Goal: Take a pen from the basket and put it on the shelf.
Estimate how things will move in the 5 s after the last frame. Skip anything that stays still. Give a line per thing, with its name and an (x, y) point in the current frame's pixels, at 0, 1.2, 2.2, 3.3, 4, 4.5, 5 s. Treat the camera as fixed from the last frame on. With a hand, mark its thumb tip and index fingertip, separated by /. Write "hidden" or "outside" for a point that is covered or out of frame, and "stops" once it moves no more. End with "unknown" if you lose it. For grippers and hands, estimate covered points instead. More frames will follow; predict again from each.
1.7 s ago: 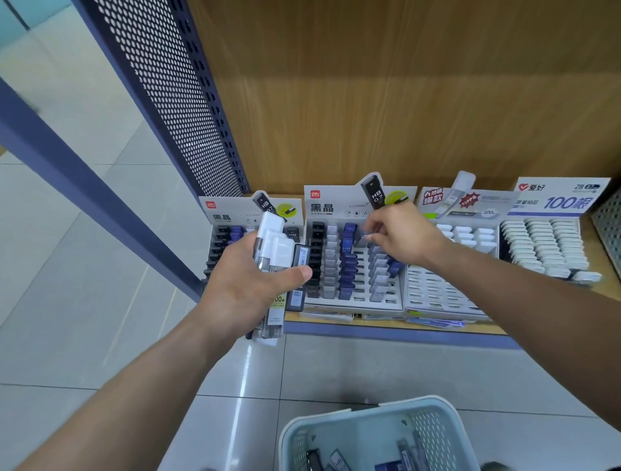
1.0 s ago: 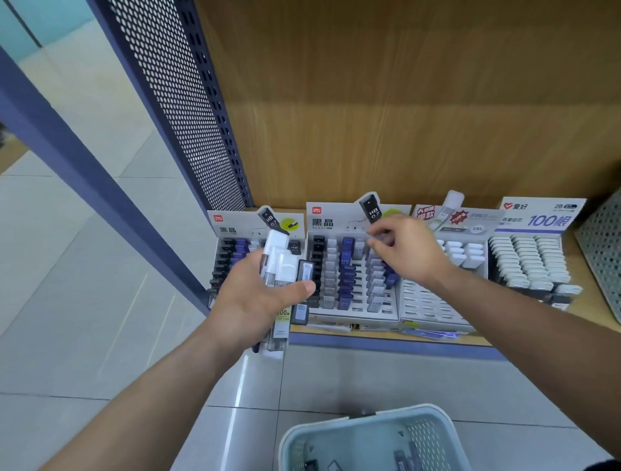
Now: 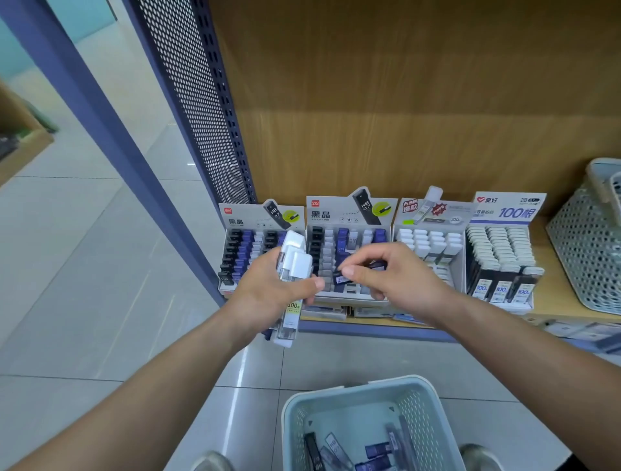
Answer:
black lead case: (353, 274) (304, 247) (294, 243) stops
clear lead case with white cap: (287, 272) (191, 286) (196, 274) (339, 256) (454, 248) (444, 259) (438, 256)
clear lead case with white cap: (294, 299) (198, 316) (207, 302) (296, 327) (346, 298) (361, 293) (365, 290)
clear lead case with white cap: hidden hidden hidden (287, 320) (338, 290) (352, 284) (356, 281)
clear lead case with white cap: hidden hidden hidden hidden (334, 322) (350, 319) (356, 316)
left hand: (323, 280)/(311, 270) (224, 295)/(211, 286) (228, 282)/(217, 276) (329, 319)/(321, 297) (373, 282)/(359, 278) (386, 277)/(378, 271) (390, 273)/(381, 267)
right hand: (342, 266)/(339, 269) (310, 242)/(311, 238) (297, 234)/(292, 233) (356, 235)/(350, 237) (456, 237)/(457, 241) (449, 256)/(447, 256) (443, 250)/(441, 249)

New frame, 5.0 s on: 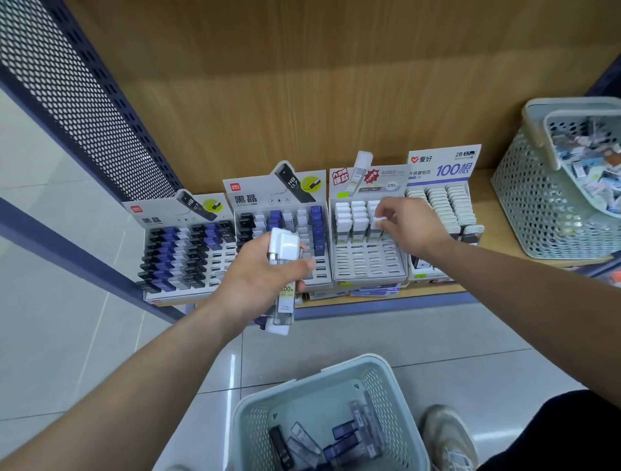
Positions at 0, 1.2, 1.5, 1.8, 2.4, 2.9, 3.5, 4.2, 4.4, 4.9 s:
clear lead case with white cap: (286, 282) (302, 292) (338, 258) (404, 227) (397, 227) (393, 227) hidden hidden hidden hidden
clear lead case with white cap: (275, 273) (279, 291) (288, 276) (292, 279) (296, 276) (297, 274) (287, 275) (299, 265) (314, 250) (355, 233)
clear lead case with white cap: (278, 313) (271, 332) (281, 316) (281, 315) (284, 313) (283, 313) (273, 313) (251, 325) (244, 323) (241, 312)
left hand: (312, 258)/(303, 252) (326, 271)/(318, 271) (327, 257)/(317, 259) (327, 267)/(314, 263) (331, 266)/(315, 257) (333, 266)/(314, 252) (325, 266)/(304, 255) (320, 285)/(298, 270) (315, 284)/(298, 277) (293, 275)/(287, 266)
right hand: (382, 220)/(380, 219) (313, 254)/(310, 255) (355, 230)/(350, 236) (414, 211)/(417, 214) (405, 221)/(407, 220) (396, 223)/(396, 221) (373, 217)/(374, 214) (312, 234)/(316, 232) (325, 217)/(331, 216) (364, 211)/(354, 199)

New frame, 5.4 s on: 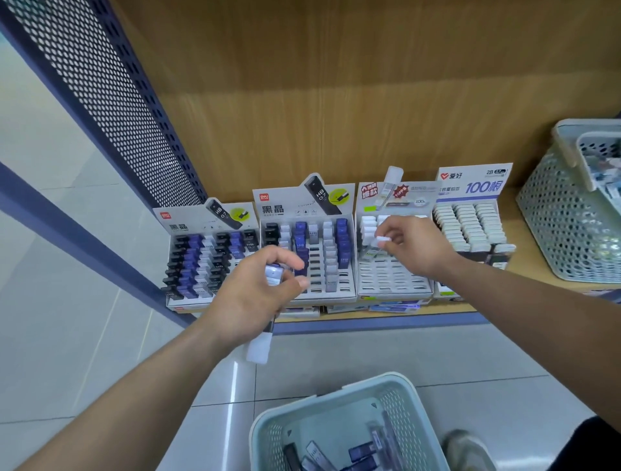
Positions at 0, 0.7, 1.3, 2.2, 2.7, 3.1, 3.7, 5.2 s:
clear lead case with white cap: (266, 315) (260, 310) (255, 300) (323, 277) (354, 260) (409, 242) (394, 247) hidden
blue lead case: hidden hidden hidden (253, 315) (281, 314) (299, 307) (295, 300) (310, 269)
blue lead case: hidden hidden hidden (255, 308) (282, 309) (301, 302) (285, 302) (281, 281)
left hand: (305, 274)/(300, 266) (296, 269)/(290, 258) (291, 250)/(279, 247) (313, 274)/(302, 275) (327, 265)/(331, 277) (311, 286)/(328, 265) (308, 275)/(317, 267) (284, 265)/(279, 249)
right hand: (379, 241)/(378, 242) (378, 237)/(376, 238) (336, 267)/(337, 272) (341, 270)/(330, 271) (364, 252)/(358, 237) (421, 226)/(415, 227) (402, 243)/(397, 239) (311, 278)/(310, 272)

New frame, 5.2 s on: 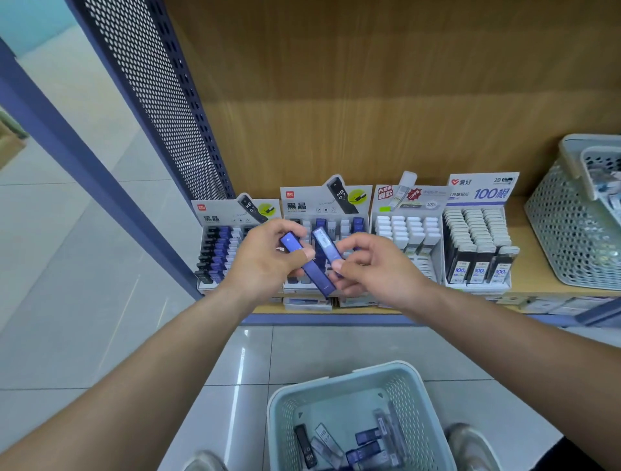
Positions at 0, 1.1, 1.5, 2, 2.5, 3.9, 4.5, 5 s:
blue lead case: (333, 255) (356, 264) (369, 237) (367, 252) (367, 259) hidden hidden hidden
blue lead case: (308, 264) (304, 244) (314, 273) (302, 279) (305, 278) (279, 244) (227, 235) (266, 228)
left hand: (311, 251)/(307, 237) (291, 235)/(300, 229) (310, 261)/(312, 260) (300, 271)/(302, 266) (303, 271)/(304, 265) (260, 249)/(258, 240) (204, 247)/(201, 233) (203, 269)/(199, 253)
right hand: (333, 263)/(332, 258) (372, 270)/(354, 262) (369, 236)/(370, 232) (370, 243)/(376, 236) (374, 259)/(376, 252) (295, 244)/(288, 236) (238, 238)/(234, 223) (270, 219)/(262, 210)

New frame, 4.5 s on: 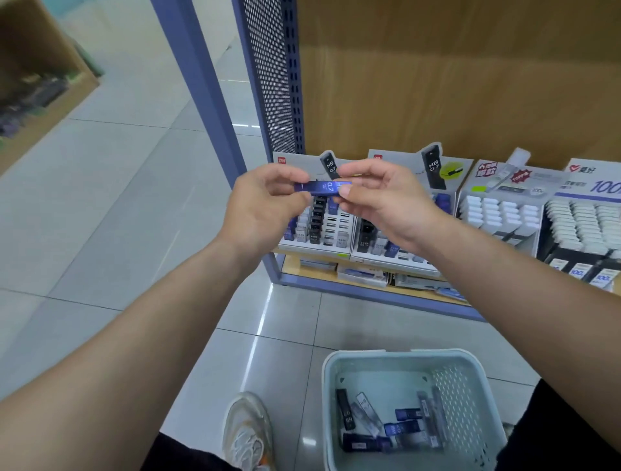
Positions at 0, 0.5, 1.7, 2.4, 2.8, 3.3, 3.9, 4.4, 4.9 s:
blue lead case: (323, 188) (354, 190) (338, 208) (331, 213) stops
pale green plastic basket: (412, 415) (412, 415) (412, 415) (412, 415) (412, 415) (402, 410) stops
bunch of blue and grey lead cases: (414, 421) (414, 421) (414, 421) (414, 421) (414, 421) (414, 421) (419, 431) (418, 440) (419, 442)
left hand: (307, 196)/(308, 180) (295, 220)/(290, 203) (291, 227)/(286, 212) (306, 251)/(302, 236) (376, 402)/(372, 374) (411, 434)/(403, 398) (425, 449)/(416, 417) (416, 451)/(416, 434) (419, 452)/(420, 436)
right hand: (339, 193)/(339, 176) (365, 179)/(360, 168) (341, 206)/(336, 201) (352, 221)/(354, 219) (470, 377)/(474, 367) (479, 393)/(475, 405) (480, 392)/(483, 419) (480, 392)/(485, 421) (479, 392)/(480, 419)

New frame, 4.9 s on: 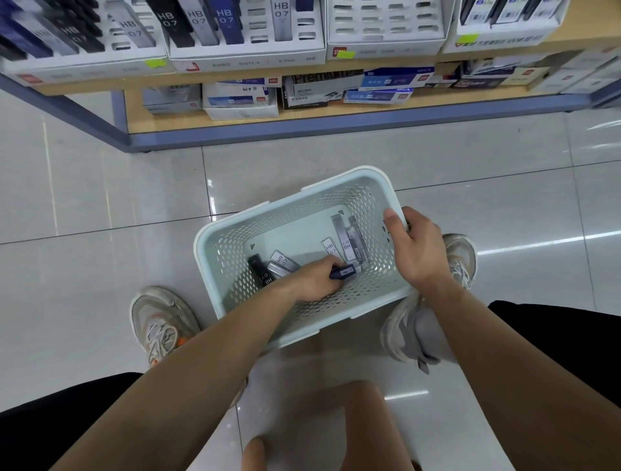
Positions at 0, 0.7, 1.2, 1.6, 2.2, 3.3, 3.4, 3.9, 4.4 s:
bunch of blue and grey lead cases: (343, 271) (349, 268) (312, 238) (336, 238) (342, 229) (345, 229) (345, 230) (352, 234) (354, 239)
left hand: (341, 281)/(343, 266) (353, 278)/(350, 269) (321, 240)/(314, 233) (342, 250)/(332, 235) (359, 245)/(339, 229) (358, 230)/(344, 224) (349, 225)/(342, 224) (365, 243)/(351, 229) (375, 252)/(351, 233)

